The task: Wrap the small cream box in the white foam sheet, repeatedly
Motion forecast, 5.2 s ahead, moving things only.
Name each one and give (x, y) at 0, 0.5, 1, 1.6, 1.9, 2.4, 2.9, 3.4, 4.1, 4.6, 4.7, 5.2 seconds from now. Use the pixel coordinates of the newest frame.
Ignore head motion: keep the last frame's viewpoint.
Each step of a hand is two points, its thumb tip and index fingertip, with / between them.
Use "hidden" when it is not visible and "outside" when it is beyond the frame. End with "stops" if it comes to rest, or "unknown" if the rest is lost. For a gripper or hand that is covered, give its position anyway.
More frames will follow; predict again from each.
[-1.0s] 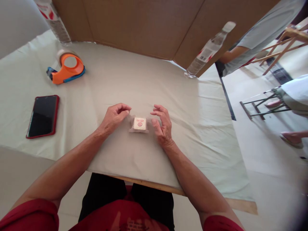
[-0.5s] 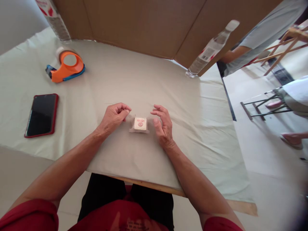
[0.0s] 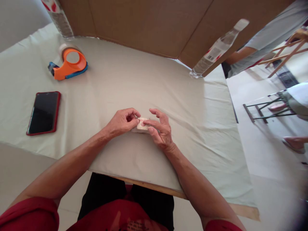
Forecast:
small cream box with red logo: (142, 124) (143, 124) (143, 124) (143, 136) (140, 137) (141, 130) (140, 130) (141, 121) (141, 123) (141, 123) (141, 123) (179, 131)
white foam sheet: (141, 126) (142, 126) (143, 126) (145, 123) (143, 121) (146, 117) (144, 117) (143, 114) (141, 122) stops
left hand: (139, 121)/(139, 118) (139, 122)/(140, 115) (140, 123)/(143, 113) (141, 118)/(141, 108) (141, 112)/(138, 119) (133, 106)/(133, 110) (137, 123)/(134, 118) (122, 109)/(122, 106) (135, 120)/(137, 120) (137, 135)/(143, 108) (139, 135)/(142, 107) (143, 134)/(142, 110)
right hand: (149, 127)/(142, 123) (149, 122)/(148, 119) (146, 114)/(144, 117) (151, 91)/(151, 96) (162, 90)/(161, 95) (157, 111)/(155, 117) (152, 113)/(149, 114) (164, 112)/(167, 106) (150, 156)/(144, 155) (146, 133)/(148, 116) (143, 132)/(144, 113) (180, 136)/(180, 122)

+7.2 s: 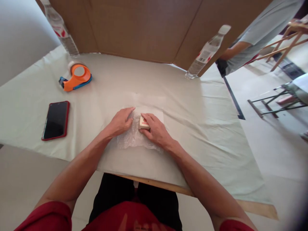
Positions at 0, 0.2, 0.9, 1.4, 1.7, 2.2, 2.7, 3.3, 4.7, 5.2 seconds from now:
small cream box with red logo: (144, 123) (144, 122) (143, 123) (143, 124) (143, 123) (144, 122) (143, 125) (143, 127) (132, 128) (132, 127)
white foam sheet: (140, 126) (139, 126) (140, 121) (142, 122) (144, 119) (144, 113) (143, 115) stops
left hand: (131, 119)/(136, 109) (129, 118)/(135, 112) (141, 130)/(137, 129) (132, 152)/(134, 140) (136, 130)/(137, 133) (140, 123)/(138, 125) (140, 122)/(137, 126) (140, 123)/(139, 122) (129, 122)/(122, 123) (131, 123)/(123, 123)
right hand: (141, 129)/(140, 114) (143, 130)/(142, 114) (145, 132)/(144, 112) (145, 131)/(144, 115) (145, 131)/(142, 116) (149, 127)/(148, 121) (147, 123)/(149, 126) (159, 115)/(159, 118) (139, 129)/(137, 127) (138, 129)/(137, 128)

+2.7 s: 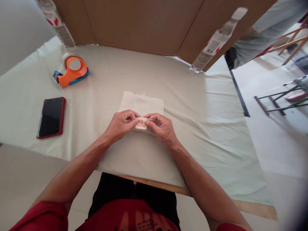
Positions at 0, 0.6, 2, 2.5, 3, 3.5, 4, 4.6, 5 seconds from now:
small cream box with red logo: (141, 124) (141, 125) (129, 125) (129, 125) (134, 124) (141, 126) (143, 129) (146, 130) (147, 130)
white foam sheet: (141, 112) (142, 115) (140, 115) (142, 115) (147, 113) (150, 118) (149, 117) (145, 115) (144, 114)
left hand: (138, 121)/(135, 124) (138, 122)/(137, 120) (126, 120)/(119, 120) (129, 121)/(120, 121) (135, 119)/(131, 118) (138, 124)/(139, 121) (140, 127)/(141, 123) (141, 127)/(144, 125) (142, 127)/(145, 126)
right hand: (145, 121)/(148, 125) (158, 113)/(159, 116) (137, 128)/(135, 125) (136, 127)/(135, 126) (137, 127)/(136, 118) (161, 120)/(158, 116) (155, 125)/(161, 114) (152, 123)/(157, 110) (146, 120)/(150, 109)

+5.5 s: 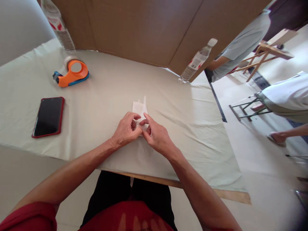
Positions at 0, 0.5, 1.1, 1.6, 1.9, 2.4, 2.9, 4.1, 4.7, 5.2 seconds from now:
white foam sheet: (140, 114) (141, 117) (140, 118) (140, 117) (140, 117) (141, 118) (143, 128) (137, 122) (136, 124) (135, 124)
left hand: (140, 127)/(140, 120) (141, 127)/(139, 124) (141, 127)/(145, 122) (141, 127)/(145, 123) (140, 127)/(144, 123) (139, 125)/(134, 108) (143, 128)/(137, 123) (139, 125)/(136, 119) (137, 122)/(131, 110) (137, 121)/(133, 110)
right hand: (144, 131)/(141, 115) (149, 119)/(146, 111) (144, 116)/(141, 116) (140, 108)/(144, 110) (139, 107)/(140, 108) (143, 110)/(142, 112) (146, 128)/(140, 128) (139, 114)/(138, 118) (137, 120)/(136, 114) (136, 121)/(137, 112)

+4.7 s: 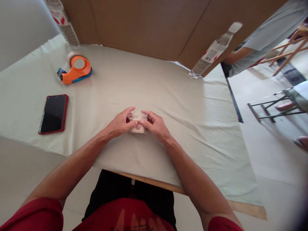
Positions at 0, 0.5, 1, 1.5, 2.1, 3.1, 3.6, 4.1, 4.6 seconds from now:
white foam sheet: (138, 123) (137, 124) (136, 125) (136, 126) (136, 128) (134, 128) (135, 127) stops
left hand: (138, 122)/(134, 108) (138, 121)/(136, 108) (139, 121)/(136, 109) (138, 123)/(138, 110) (139, 122)/(138, 112) (136, 122)/(138, 113) (135, 122)/(138, 113) (128, 114)/(131, 105) (128, 116)/(130, 111)
right hand: (139, 120)/(139, 113) (138, 121)/(140, 111) (139, 121)/(140, 109) (139, 113)/(138, 116) (139, 120)/(136, 121) (138, 126)/(135, 123) (139, 124)/(135, 120) (151, 112)/(147, 108) (146, 117)/(143, 114)

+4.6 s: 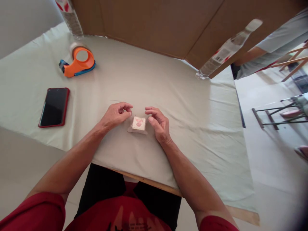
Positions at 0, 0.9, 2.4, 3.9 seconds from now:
white foam sheet: (138, 126) (138, 126) (141, 114) (143, 111)
left hand: (130, 115)/(133, 109) (135, 120)/(137, 111) (135, 119)/(137, 105) (123, 104)/(122, 106)
right hand: (149, 118)/(146, 114) (142, 126)/(142, 118) (148, 78)/(149, 85) (156, 103)/(154, 107)

